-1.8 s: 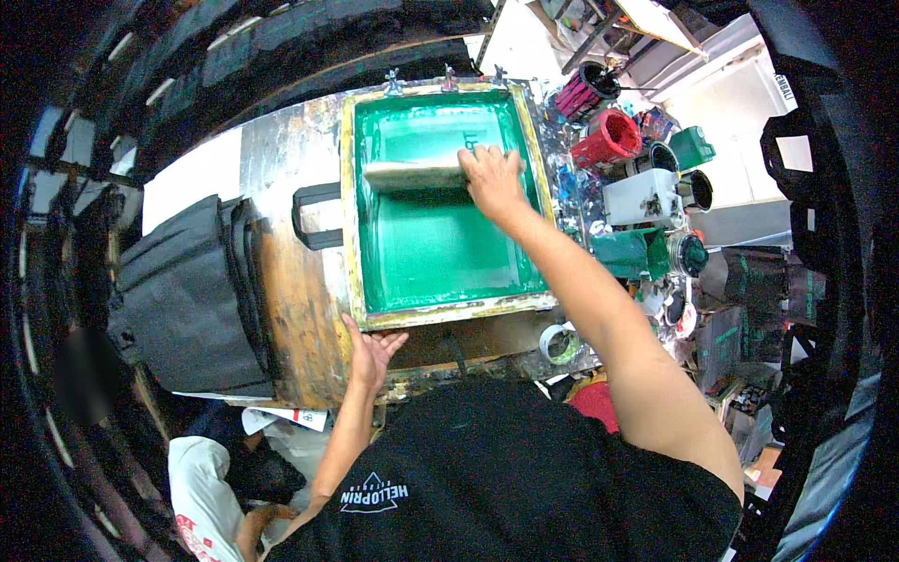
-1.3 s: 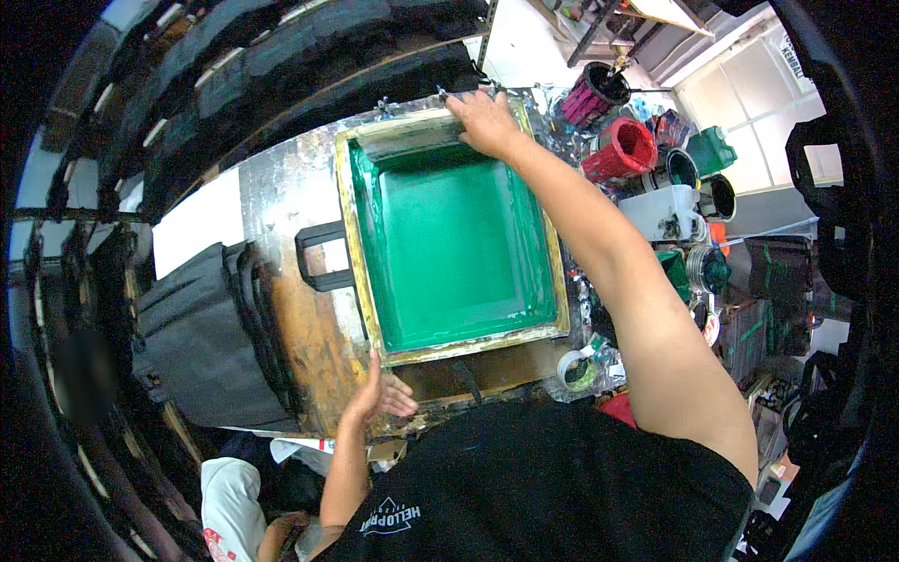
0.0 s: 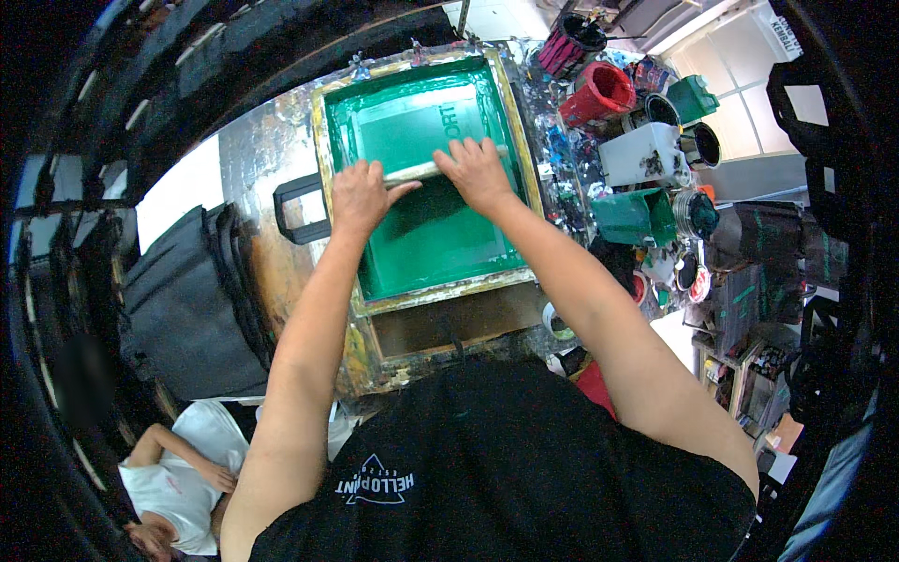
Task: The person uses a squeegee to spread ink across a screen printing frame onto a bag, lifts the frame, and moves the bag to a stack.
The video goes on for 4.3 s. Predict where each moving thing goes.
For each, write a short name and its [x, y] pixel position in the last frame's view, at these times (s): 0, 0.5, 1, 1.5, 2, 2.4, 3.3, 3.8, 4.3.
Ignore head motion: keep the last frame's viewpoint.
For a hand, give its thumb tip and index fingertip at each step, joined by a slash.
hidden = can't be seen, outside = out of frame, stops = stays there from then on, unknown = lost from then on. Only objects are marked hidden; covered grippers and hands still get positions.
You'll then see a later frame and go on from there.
wooden squeegee: [417, 171] [441, 260] [450, 272] [439, 269] [392, 108] [372, 58] [379, 52] [403, 39] [393, 42]
screen printing frame with green mesh: [426, 183] [426, 183] [426, 183] [434, 177] [431, 132] [418, 94] [421, 79] [432, 71] [426, 82]
black tote bag with green logo: [299, 209] [299, 209] [299, 209] [299, 209] [299, 209] [430, 182] [257, 283] [211, 329] [247, 464]
left hand: [415, 186]/[374, 181] [438, 275]/[400, 266] [390, 301]/[350, 277] [371, 310]/[341, 284] [321, 226]/[264, 206] [365, 265]/[336, 253] [168, 354]/[158, 335] [181, 383]/[181, 381] [242, 293]/[228, 303]
right hand: [453, 168]/[440, 155] [478, 256]/[467, 243] [476, 282]/[469, 261] [471, 277]/[467, 247] [428, 101]/[469, 54] [381, 27]/[468, 2] [420, 31]/outside [459, 26]/outside [441, 30]/outside

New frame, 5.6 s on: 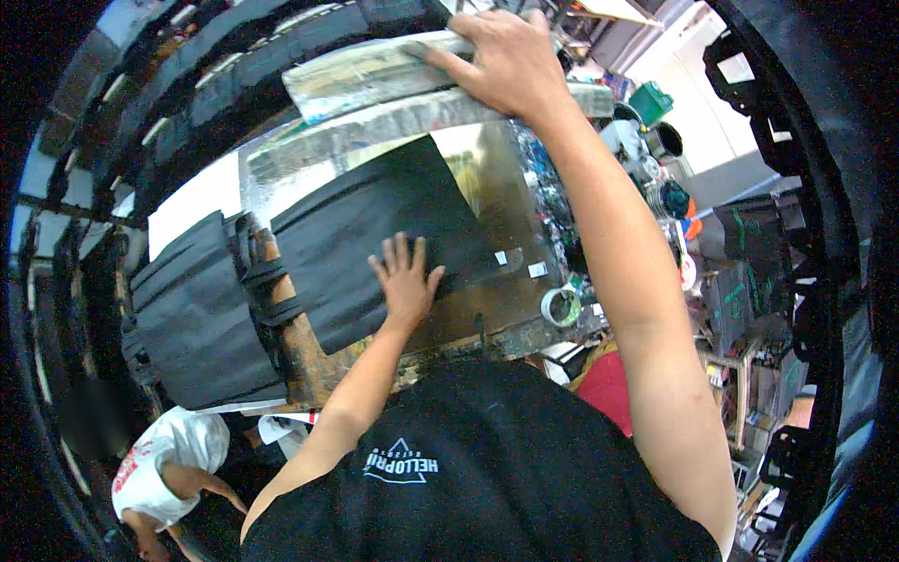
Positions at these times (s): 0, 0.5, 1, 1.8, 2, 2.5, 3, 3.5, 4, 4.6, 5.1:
wooden squeegee: [400, 70] [403, 62] [389, 67] [438, 223] [437, 229] [421, 207] [401, 120] [396, 108] [405, 114] [414, 154] [439, 228]
screen printing frame with green mesh: [419, 118] [422, 110] [417, 111] [430, 184] stops
plain black tote bag: [379, 242] [409, 220] [436, 201] [309, 217] stops
right hand: [427, 54]/[458, 28] [412, 37]/[471, 41] [407, 34]/[469, 41] [484, 226]/[466, 195] [482, 234]/[467, 201] [459, 195]/[448, 184] [435, 115]/[421, 99] [429, 100]/[416, 87] [439, 116]/[433, 101] [454, 153]/[449, 142] [481, 227]/[475, 212]

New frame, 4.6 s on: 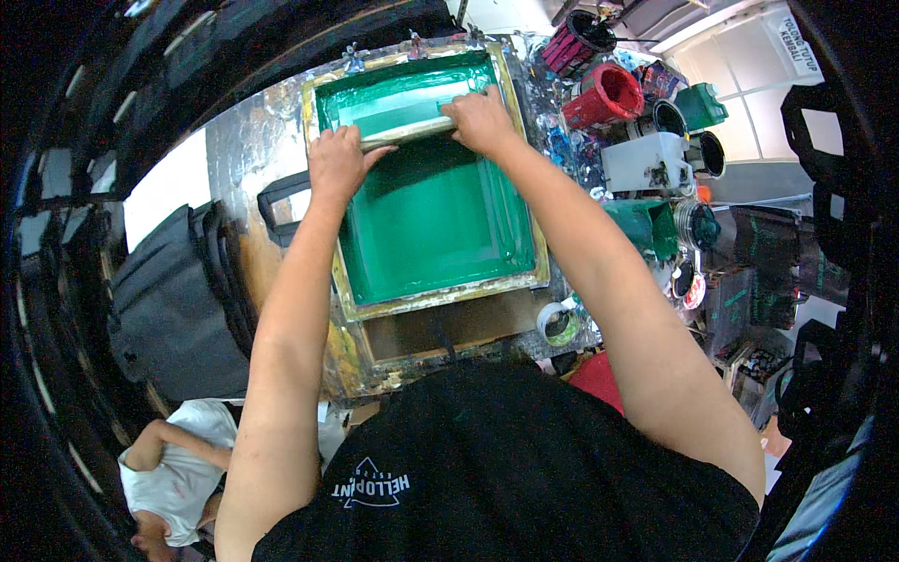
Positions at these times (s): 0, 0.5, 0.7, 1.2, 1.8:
wooden squeegee: [407, 133] [431, 227] [441, 260] [438, 272] [434, 281]
left hand: [389, 150]/[353, 144] [414, 246]/[378, 237] [421, 280]/[390, 270] [389, 307]/[339, 275] [374, 311]/[339, 281]
right hand: [457, 132]/[451, 119] [481, 226]/[475, 210] [491, 260]/[485, 247] [485, 276]/[471, 254] [483, 287]/[465, 267]

